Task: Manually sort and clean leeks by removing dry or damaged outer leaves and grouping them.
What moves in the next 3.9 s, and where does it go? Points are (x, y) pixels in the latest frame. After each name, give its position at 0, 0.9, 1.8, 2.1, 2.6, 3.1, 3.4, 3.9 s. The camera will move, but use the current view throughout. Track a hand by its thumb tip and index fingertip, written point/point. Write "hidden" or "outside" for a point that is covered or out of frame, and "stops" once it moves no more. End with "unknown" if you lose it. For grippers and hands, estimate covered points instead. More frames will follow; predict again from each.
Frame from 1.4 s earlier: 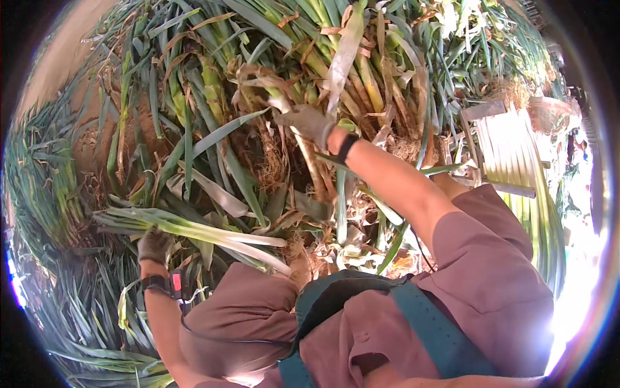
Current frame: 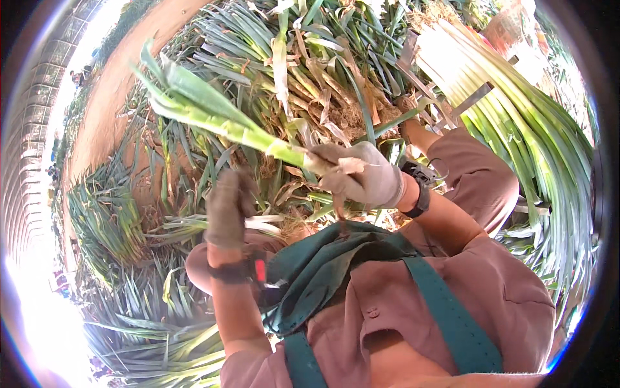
large leek with dry outer leaves: (266, 144) (232, 182) (209, 189) (217, 186) (217, 179) (226, 185) (241, 197) (234, 209)
left hand: (232, 169)/(253, 173) (233, 170)/(239, 167) (216, 183)/(217, 172) (209, 176)/(213, 177) (231, 166)/(233, 169) (246, 180)/(242, 172) (251, 207)/(245, 186) (241, 227)/(242, 193)
right hand: (323, 184)/(313, 164) (261, 176)/(266, 168) (263, 188)/(257, 169) (296, 201)/(292, 192) (255, 177)/(261, 161) (280, 160)/(284, 157) (312, 165)/(324, 159) (271, 201)/(272, 207)

